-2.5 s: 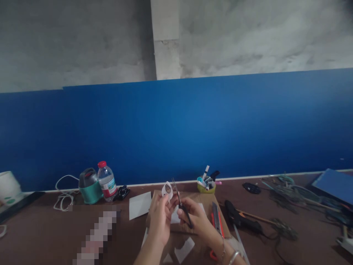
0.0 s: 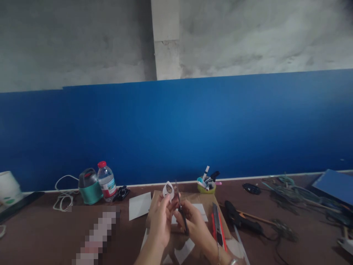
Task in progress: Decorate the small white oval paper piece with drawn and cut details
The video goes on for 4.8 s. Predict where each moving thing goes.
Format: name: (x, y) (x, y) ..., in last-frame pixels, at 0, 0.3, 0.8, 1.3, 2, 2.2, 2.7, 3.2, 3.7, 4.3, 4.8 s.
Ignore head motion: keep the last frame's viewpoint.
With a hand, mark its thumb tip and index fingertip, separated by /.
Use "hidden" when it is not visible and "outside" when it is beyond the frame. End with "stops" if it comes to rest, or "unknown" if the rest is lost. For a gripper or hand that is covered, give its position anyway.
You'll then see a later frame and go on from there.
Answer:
black-handled scissors: (180, 208) (181, 209) (181, 208) (181, 209) (191, 214) (191, 214) (190, 214) (186, 214) (183, 207) (190, 217) (189, 216)
small white oval paper piece with cut-out: (168, 191) (168, 191) (168, 190) (169, 191) (173, 200) (176, 201) (178, 201) (182, 206) (179, 213) stops
left hand: (172, 194)/(172, 190) (171, 194)/(171, 190) (171, 194)/(170, 190) (171, 194)/(170, 190) (171, 198)/(170, 195) (172, 199)/(172, 194) (176, 203)/(170, 190) (180, 206)/(172, 197) (164, 192)/(163, 197) (157, 207)/(153, 218) (155, 217)/(151, 225)
right hand: (174, 214)/(175, 211) (174, 213)/(174, 211) (174, 213)/(176, 213) (175, 212)/(177, 214) (193, 220)/(194, 207) (192, 220)/(194, 211) (194, 221)/(193, 215) (188, 218)/(179, 195) (179, 226)/(177, 205) (197, 213)/(197, 208) (196, 223)/(194, 217)

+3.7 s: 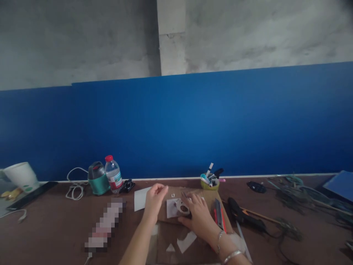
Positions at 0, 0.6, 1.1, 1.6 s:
black-handled scissors: (186, 202) (193, 211) (192, 211) (197, 200)
left hand: (168, 187)/(166, 191) (161, 201)/(157, 210) (159, 210)/(155, 217) (161, 212)/(161, 219)
right hand: (182, 219)/(181, 200) (200, 208)/(200, 203) (198, 217)/(196, 212) (197, 200)/(196, 194)

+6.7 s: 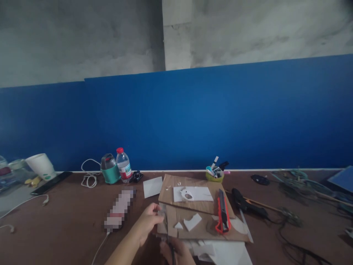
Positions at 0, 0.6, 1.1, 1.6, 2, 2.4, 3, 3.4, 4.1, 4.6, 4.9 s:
black-handled scissors: (170, 244) (171, 240) (171, 240) (180, 221) (200, 183) (196, 183) (188, 194) (188, 194) (189, 192) (194, 185) (195, 187)
white paper slip: (162, 221) (162, 220) (162, 220) (158, 189) (191, 190) (185, 184) (178, 177) (177, 177) (180, 179) (179, 178) (185, 181)
left hand: (166, 218)/(160, 212) (166, 218)/(161, 211) (164, 216)/(160, 210) (163, 191)/(161, 189) (190, 200)/(191, 196) unknown
right hand: (157, 243)/(157, 253) (159, 243)/(163, 257) (159, 239)/(163, 255) (175, 214)/(174, 222) (192, 187)/(195, 186) (190, 191)/(190, 186) (184, 201)/(183, 196) (181, 197)/(184, 198) (181, 195)/(185, 198) (186, 187)/(187, 191) (186, 186)/(188, 193)

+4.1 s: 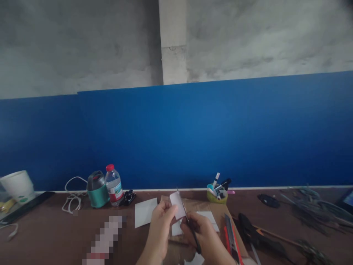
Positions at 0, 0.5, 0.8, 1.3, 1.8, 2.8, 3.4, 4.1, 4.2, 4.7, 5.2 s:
black-handled scissors: (188, 222) (193, 212) (195, 214) (189, 227) (188, 226) (188, 226) (188, 227) (188, 226) (189, 226) (190, 228) (192, 228)
white paper slip: (178, 205) (176, 203) (183, 207) (173, 202) (173, 201) (173, 202) (174, 205) (177, 211) (178, 211) (180, 214) (182, 213)
left hand: (178, 205)/(176, 210) (176, 203)/(174, 212) (183, 209)/(182, 217) (177, 203)/(178, 205) (177, 204)/(179, 205) (176, 205)/(180, 205) (173, 200)/(173, 208) (177, 204)/(175, 211) (178, 205)/(175, 212) (179, 208)/(180, 212) (179, 207)/(179, 214)
right hand: (179, 225)/(183, 229) (184, 215)/(186, 220) (184, 215)/(187, 222) (184, 239)/(182, 231) (184, 236)/(183, 230) (180, 232)/(183, 231) (181, 233)/(183, 231) (180, 233)/(182, 231) (180, 233)/(183, 233) (182, 232)/(181, 231) (183, 230)/(182, 228)

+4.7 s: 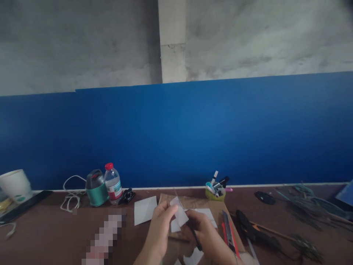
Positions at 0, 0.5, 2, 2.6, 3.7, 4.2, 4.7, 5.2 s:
white paper slip: (179, 211) (181, 210) (176, 202) stops
right hand: (181, 228)/(180, 227) (182, 226)/(182, 225) (184, 234)/(182, 228) (186, 232)/(185, 228) (187, 236)/(186, 229) (186, 235)/(187, 230) (186, 232)/(187, 233) (186, 232)/(186, 232)

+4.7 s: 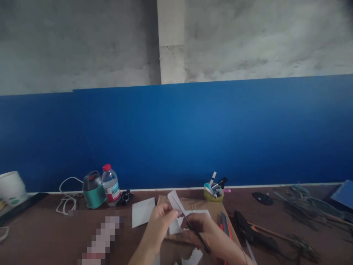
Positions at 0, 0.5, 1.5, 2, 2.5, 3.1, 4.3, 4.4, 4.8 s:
black-handled scissors: (190, 226) (191, 227) (190, 226) (190, 225) (193, 228) (189, 245) (194, 209) (191, 211) (187, 218)
white paper slip: (176, 202) (175, 204) (178, 207) (181, 209) (183, 216) (174, 215) (181, 209) (180, 211) (177, 211)
left hand: (180, 210)/(180, 213) (174, 204)/(173, 212) (179, 208)/(176, 217) (183, 210)/(181, 218) (182, 208)/(178, 210) (173, 208)/(171, 213) (183, 213)/(184, 206) (182, 211)/(185, 211) (176, 205)/(175, 209)
right hand: (184, 235)/(185, 236) (184, 234)/(185, 235) (183, 234)/(182, 233) (183, 232)/(184, 234) (186, 236)/(184, 231) (194, 264)/(189, 256) (188, 213)/(187, 209) (188, 214)/(186, 216) (184, 228)/(181, 219)

